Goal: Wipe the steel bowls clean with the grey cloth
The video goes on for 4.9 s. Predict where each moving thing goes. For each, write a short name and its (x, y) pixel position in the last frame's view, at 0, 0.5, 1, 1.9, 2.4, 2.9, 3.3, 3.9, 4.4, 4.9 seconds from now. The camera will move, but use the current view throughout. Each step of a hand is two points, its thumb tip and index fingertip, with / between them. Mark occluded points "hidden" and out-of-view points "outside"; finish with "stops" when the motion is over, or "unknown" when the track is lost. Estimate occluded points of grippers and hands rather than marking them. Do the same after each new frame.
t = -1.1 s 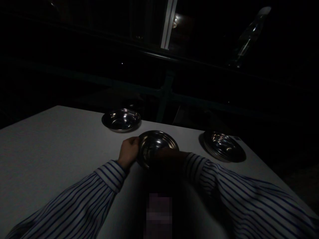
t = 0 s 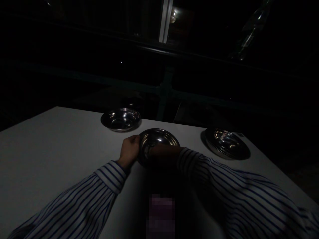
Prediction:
grey cloth: hidden (144, 148) (144, 157) (143, 154) (150, 147) (146, 149) (146, 148) (148, 146) (150, 154) (144, 157)

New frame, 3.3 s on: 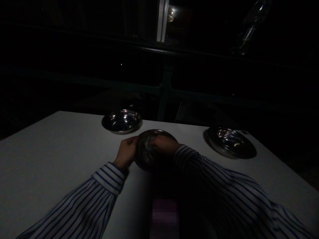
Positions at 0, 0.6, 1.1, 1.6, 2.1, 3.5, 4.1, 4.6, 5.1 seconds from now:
grey cloth: (148, 149) (149, 147) (152, 155) (146, 158) (155, 133) (146, 160) (144, 156) (144, 156) (144, 138)
left hand: (141, 137)/(144, 137) (142, 137)/(144, 138) (140, 137)/(143, 138) (142, 135)/(145, 135) (140, 134)/(142, 131) (137, 138)/(141, 140) (139, 139)/(143, 142) stops
right hand: (152, 149)/(147, 151) (151, 145)/(148, 146) (153, 161)/(151, 161) (147, 160)/(142, 160) (159, 138)/(154, 136) (148, 162)/(144, 161) (144, 148)/(141, 145) (146, 148)/(141, 147) (145, 143)/(142, 142)

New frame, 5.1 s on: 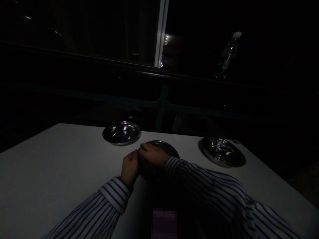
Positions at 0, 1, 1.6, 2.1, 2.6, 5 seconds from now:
grey cloth: (143, 149) (147, 168) (142, 162) (172, 138) (158, 165) (141, 177)
right hand: (144, 155)/(141, 154) (150, 170)/(145, 168) (139, 152)/(139, 151) (161, 152)/(158, 154) (164, 177)/(158, 174) (146, 188)/(142, 182)

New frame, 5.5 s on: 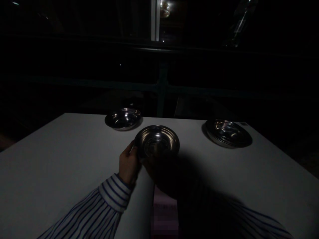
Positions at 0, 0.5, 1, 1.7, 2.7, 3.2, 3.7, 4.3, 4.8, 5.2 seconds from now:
grey cloth: (142, 157) (150, 165) hidden hidden hidden hidden hidden hidden hidden hidden
right hand: (147, 168)/(144, 162) (152, 170)/(145, 161) (153, 169)/(147, 162) (156, 169)/(150, 161) (158, 167)/(152, 163) (159, 167)/(158, 163) (158, 165)/(158, 163) (151, 171)/(145, 165) (162, 170)/(159, 166) (165, 166)/(165, 167)

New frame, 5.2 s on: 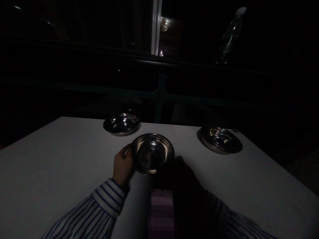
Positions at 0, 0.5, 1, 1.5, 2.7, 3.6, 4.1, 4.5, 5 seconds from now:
grey cloth: hidden hidden hidden hidden (174, 155) (167, 139) (160, 135) (156, 133) (151, 133)
left hand: (132, 148)/(134, 145) (133, 148)/(133, 144) (133, 148)/(134, 145) (134, 148)/(135, 145) (135, 147)/(137, 144) (137, 146)/(143, 145) (136, 145)/(144, 144) (134, 145)/(143, 146) (132, 142)/(139, 148)
right hand: (163, 172)/(163, 172) (168, 172)/(165, 165) (170, 174)/(166, 168) (171, 174)/(168, 164) (175, 159)/(168, 152) (168, 144)/(161, 143) (162, 141)/(155, 139) (155, 140)/(149, 137) (141, 148)/(134, 143)

